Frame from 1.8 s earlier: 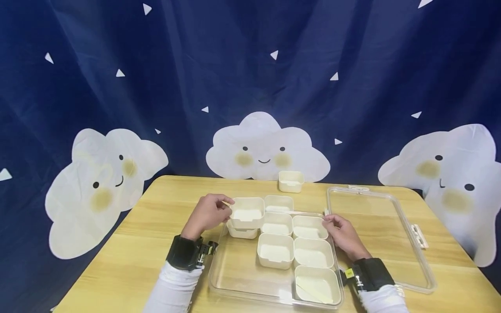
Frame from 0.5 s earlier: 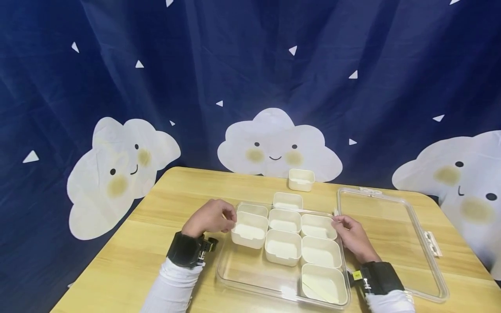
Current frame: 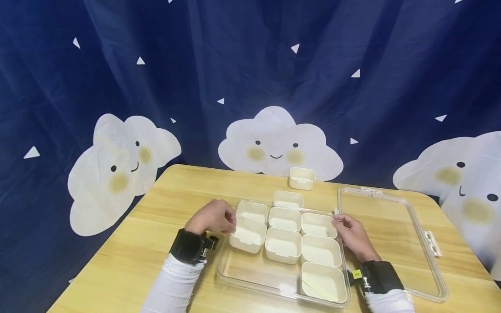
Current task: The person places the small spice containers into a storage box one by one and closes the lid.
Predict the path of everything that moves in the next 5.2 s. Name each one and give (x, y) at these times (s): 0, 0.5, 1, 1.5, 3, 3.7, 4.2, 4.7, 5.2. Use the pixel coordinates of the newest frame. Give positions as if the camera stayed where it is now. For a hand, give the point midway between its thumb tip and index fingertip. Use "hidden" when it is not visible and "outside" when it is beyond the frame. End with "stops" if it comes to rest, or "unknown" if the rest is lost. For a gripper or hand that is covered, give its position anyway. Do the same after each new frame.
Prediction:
left hand: (230, 230) (233, 234) (234, 238) (231, 245) (237, 212) stops
right hand: (332, 220) (332, 221) (332, 221) (331, 220) (332, 221) (332, 220) (333, 219) (340, 207) (332, 193)

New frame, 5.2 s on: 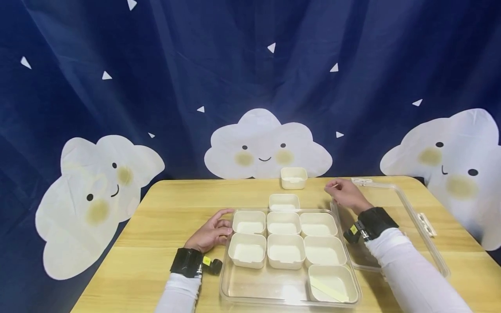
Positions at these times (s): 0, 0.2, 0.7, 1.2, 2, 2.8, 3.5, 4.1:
small cream spice container: (294, 178) (294, 178) (294, 178) (294, 178) (293, 177) (295, 178) (300, 177) (307, 177)
right hand: (326, 189) (324, 185) (318, 180) (316, 176) (307, 174) (307, 175) (313, 173) (320, 172)

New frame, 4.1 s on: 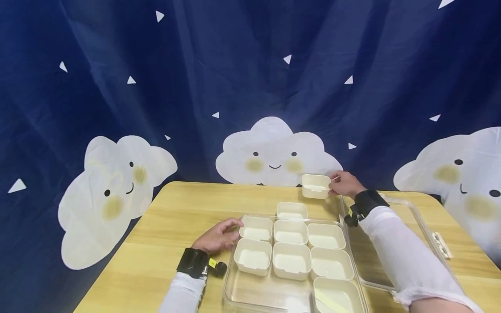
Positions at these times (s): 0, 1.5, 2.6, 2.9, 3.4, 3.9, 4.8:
small cream spice container: (316, 187) (320, 199) (318, 223) (316, 231) (310, 241) (306, 249) (300, 268)
right hand: (330, 183) (338, 197) (337, 218) (332, 225) (324, 234) (321, 241) (314, 258)

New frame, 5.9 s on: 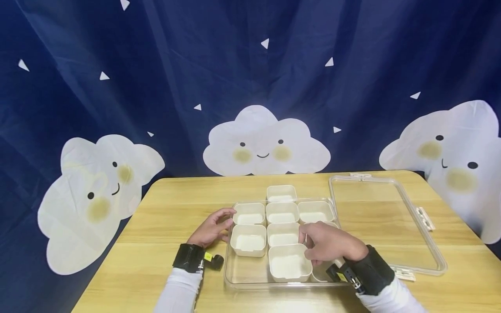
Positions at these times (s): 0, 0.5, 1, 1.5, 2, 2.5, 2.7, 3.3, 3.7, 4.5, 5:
right hand: (305, 251) (305, 252) (306, 251) (306, 245) (304, 229) (299, 208) (298, 204) (297, 188) stops

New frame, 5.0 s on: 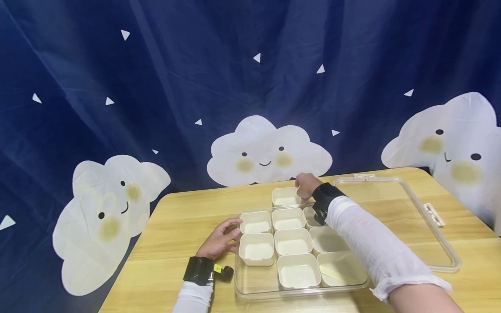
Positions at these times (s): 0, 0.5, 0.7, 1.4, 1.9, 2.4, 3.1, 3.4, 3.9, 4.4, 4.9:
small cream spice container: (287, 197) (287, 196) (287, 196) (286, 194) (287, 191) (286, 191) (284, 194) (282, 194) (284, 199) (283, 206) (283, 211)

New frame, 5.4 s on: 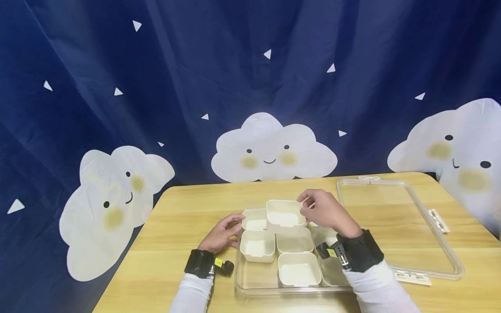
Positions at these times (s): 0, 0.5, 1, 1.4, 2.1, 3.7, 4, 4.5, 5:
small cream spice container: (286, 217) (284, 222) (278, 232) (269, 243) (258, 262) (258, 267) stops
right hand: (301, 207) (299, 213) (293, 221) (283, 229) (269, 246) (274, 246) (304, 209) (445, 196) (450, 246)

